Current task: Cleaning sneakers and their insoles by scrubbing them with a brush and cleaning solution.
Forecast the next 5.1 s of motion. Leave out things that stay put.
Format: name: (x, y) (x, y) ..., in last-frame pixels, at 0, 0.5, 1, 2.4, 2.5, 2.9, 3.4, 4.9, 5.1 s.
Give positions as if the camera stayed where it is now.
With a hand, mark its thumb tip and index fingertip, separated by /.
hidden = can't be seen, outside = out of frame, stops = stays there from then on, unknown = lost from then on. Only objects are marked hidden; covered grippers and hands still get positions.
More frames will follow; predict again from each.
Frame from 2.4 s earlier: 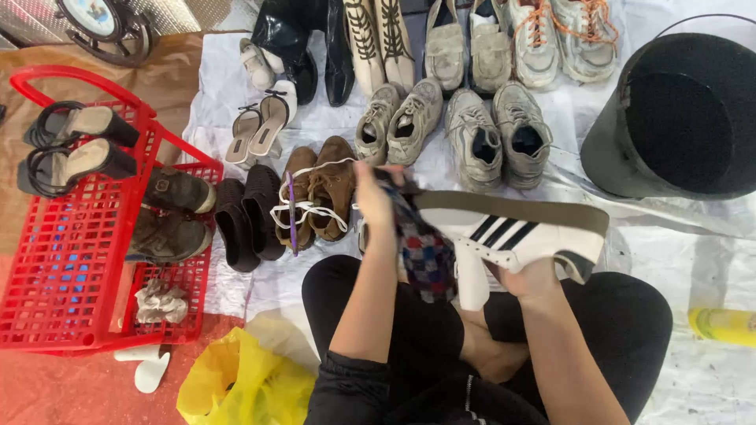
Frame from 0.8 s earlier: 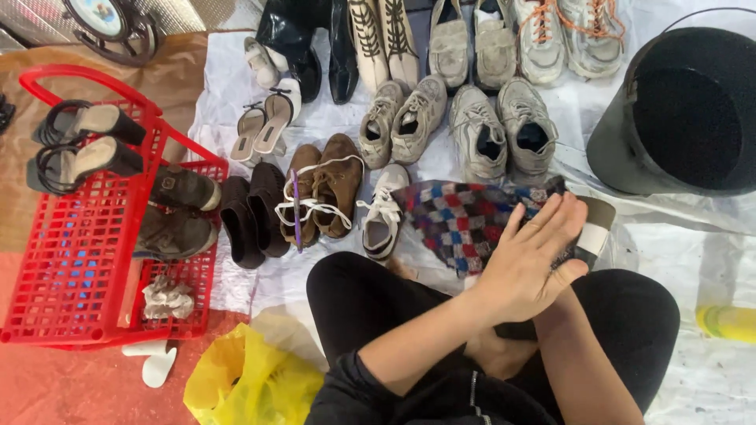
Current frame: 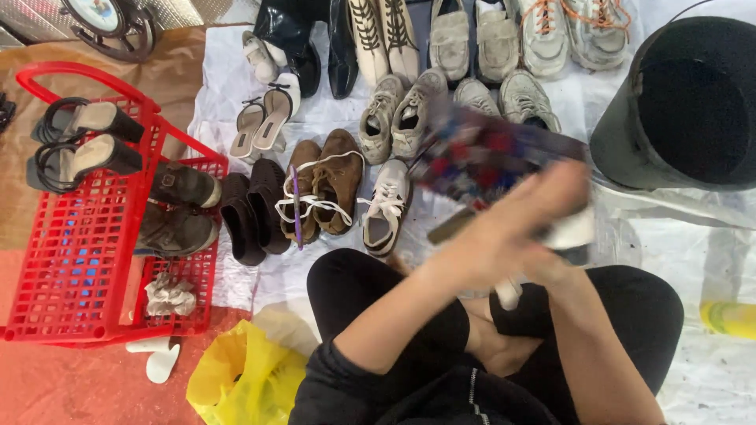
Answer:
unlaced white sneaker with black stripes: hidden hidden (492, 220) (525, 244) (505, 244) (519, 265) (519, 264) (509, 268) (512, 270)
multicolored checkered cloth: (490, 159) (526, 177) (455, 243) (394, 209) (366, 187) (422, 227) (451, 224) (450, 217) (445, 251)
left hand: (530, 257)/(550, 200) (448, 208)/(478, 171) (441, 212)/(462, 216) (351, 199)/(385, 194) (327, 195)/(360, 180) (474, 246)/(464, 226) (486, 255)/(478, 228) (444, 225)/(452, 221) (449, 225)/(461, 225)

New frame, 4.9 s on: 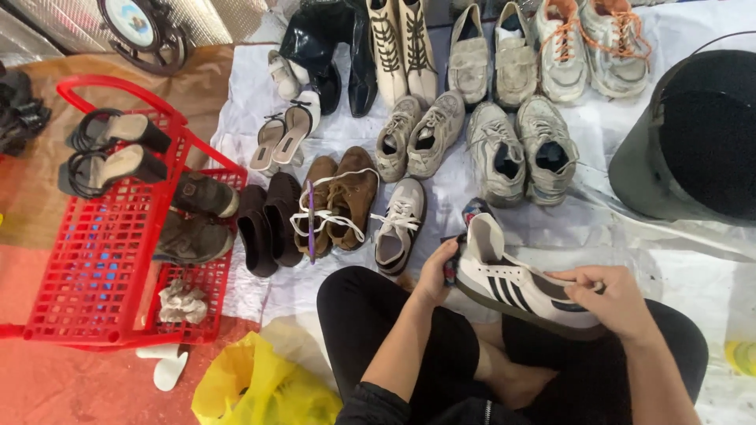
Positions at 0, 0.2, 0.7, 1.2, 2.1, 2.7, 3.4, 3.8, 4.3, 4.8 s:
unlaced white sneaker with black stripes: (522, 292) (525, 294) (529, 297) (526, 295) (473, 293) (494, 276) (494, 255) (495, 256) (500, 281) (482, 249)
multicolored checkered cloth: (463, 236) (456, 270) (449, 285) hidden hidden hidden (461, 266) (468, 275) (456, 243) (359, 248)
left hand: (456, 244)/(464, 240) (461, 244)/(473, 245) (465, 255)/(469, 252) (472, 260)/(478, 262) (438, 247)/(453, 246) (417, 229)/(438, 226) (450, 235)/(460, 237) (463, 243)/(444, 238) (434, 233)/(433, 222) (319, 215)/(335, 218)
right hand: (569, 289)/(597, 302) (569, 290)/(585, 306) (576, 275)/(596, 290) (585, 260)/(572, 270) (535, 272)/(544, 297) (575, 282)/(555, 274) (526, 275)/(516, 260) (532, 263)/(517, 256) (524, 281)/(513, 269) (484, 282)/(472, 262)

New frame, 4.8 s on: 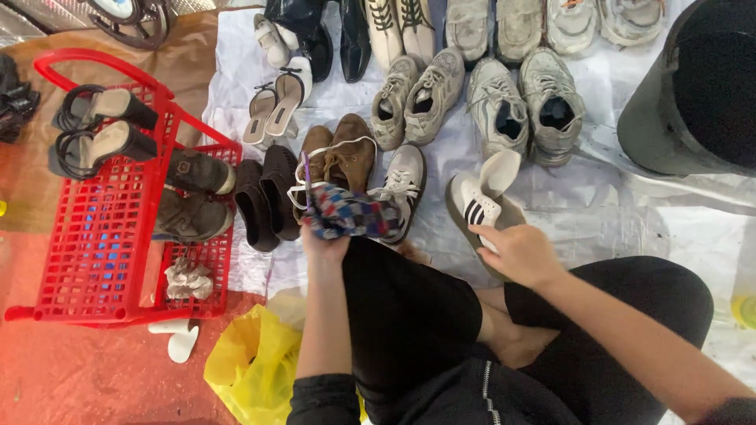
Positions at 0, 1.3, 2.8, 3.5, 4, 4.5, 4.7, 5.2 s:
unlaced white sneaker with black stripes: (482, 215) (481, 214) (484, 210) (490, 211) (480, 187) (461, 183) (455, 182) (455, 178)
multicolored checkered cloth: (348, 215) (46, 242) (100, 273) stops
white insole: hidden hidden hidden (506, 230) (512, 254) (537, 242) (554, 240) (529, 227)
left hand: (311, 187)/(328, 189) (28, 236)/(68, 247) (485, 256)/(457, 230) (492, 266)/(459, 219) (484, 243)/(455, 201) (461, 215)/(439, 196) (453, 213)/(430, 198) (470, 257)/(469, 257)
right hand: (484, 248)/(472, 229) (498, 251)/(500, 249) (497, 242)/(501, 235) (504, 248)/(495, 244) (513, 272)/(512, 265) (531, 286)/(536, 256) (537, 277)/(549, 237) (516, 243)/(518, 224)

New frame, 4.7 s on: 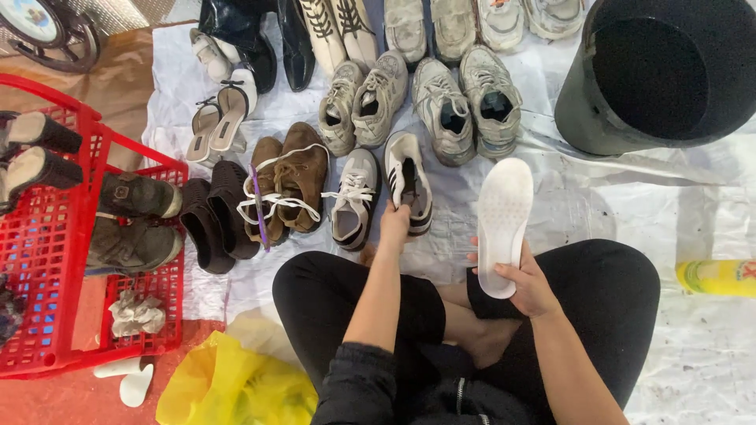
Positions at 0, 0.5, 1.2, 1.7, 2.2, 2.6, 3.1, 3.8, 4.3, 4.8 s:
white insole: (503, 227) (483, 218) (539, 228) (509, 253) (513, 209) (501, 204) (470, 211) (473, 208) (469, 207) (468, 204)
purple toothbrush: (259, 208) (258, 197) (257, 180) (639, 84) (636, 86) (648, 79) (438, 184) (444, 207) (468, 211) (470, 217)
left hand: (408, 212)/(386, 200) (426, 254)/(426, 254) (266, 182)/(259, 182) (604, 90)/(606, 97) (612, 101)/(614, 96) (612, 106)/(591, 122) (430, 215)/(433, 218) (438, 236)/(451, 218) stops
right hand: (491, 265)/(499, 224) (471, 235)/(472, 216) (530, 225)/(519, 219) (509, 217)/(518, 210) (512, 212)/(501, 203) (494, 232)/(497, 212) (477, 226)/(486, 209) (490, 223)/(506, 228) stops

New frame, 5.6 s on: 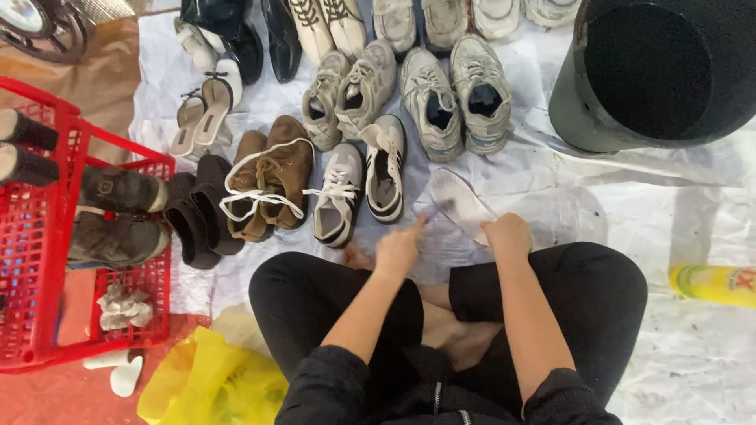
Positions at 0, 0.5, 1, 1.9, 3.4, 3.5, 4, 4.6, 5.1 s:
white insole: (463, 205) (464, 206) (455, 202) (458, 200) (458, 201) (456, 202) (459, 201) (448, 189) (470, 217)
purple toothbrush: (435, 213) (426, 203) (444, 206) (432, 201) (444, 217) (425, 201) (435, 207) (594, 92) (581, 58)
left hand: (415, 241)/(429, 222) (412, 236)/(425, 212) (422, 229)/(433, 211) (417, 237)/(425, 214) (417, 238)/(430, 218) (412, 237)/(422, 212) (417, 239)/(428, 215) (555, 119)/(564, 108) (531, 100)/(548, 77)
right hand: (483, 222)/(498, 229) (480, 222)/(499, 230) (484, 222)/(480, 199) (485, 220)/(481, 198) (487, 221)/(482, 199) (485, 222)/(482, 199) (484, 219)/(481, 197) (487, 203)/(490, 203) (476, 218)/(496, 206)

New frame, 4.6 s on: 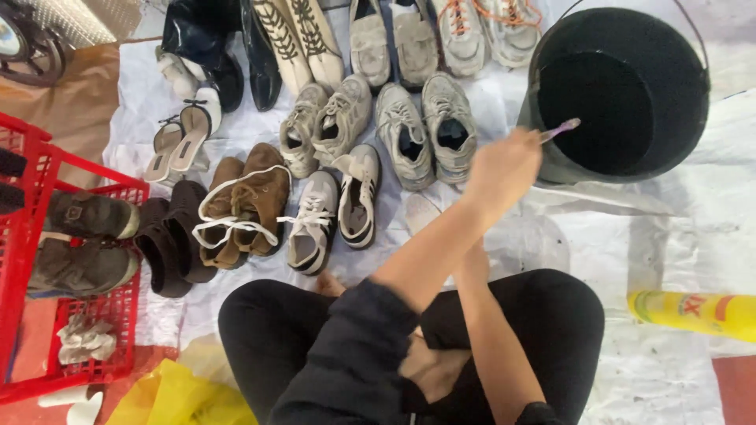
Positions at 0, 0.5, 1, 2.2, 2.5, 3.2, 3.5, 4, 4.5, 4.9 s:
white insole: (425, 218) (447, 246) (434, 228) (434, 229) (430, 231) stops
purple toothbrush: (553, 132) (539, 102) (418, 233) (411, 233) (417, 234) (412, 235) (418, 235) (433, 225) (425, 220) (416, 224)
left hand: (519, 156)/(527, 145) (496, 139)/(511, 118) (400, 255)/(414, 240) (400, 265)/(405, 242) (406, 268)/(409, 243) (406, 268)/(406, 244) (409, 266)/(412, 241) (423, 253)/(426, 234) (414, 249)/(418, 228) (406, 257)/(411, 234)
right hand: (462, 232)/(466, 231) (453, 246)/(472, 235) (454, 258)/(455, 232) (455, 257)/(457, 230) (439, 251)/(450, 252) (432, 286)/(436, 249) stops

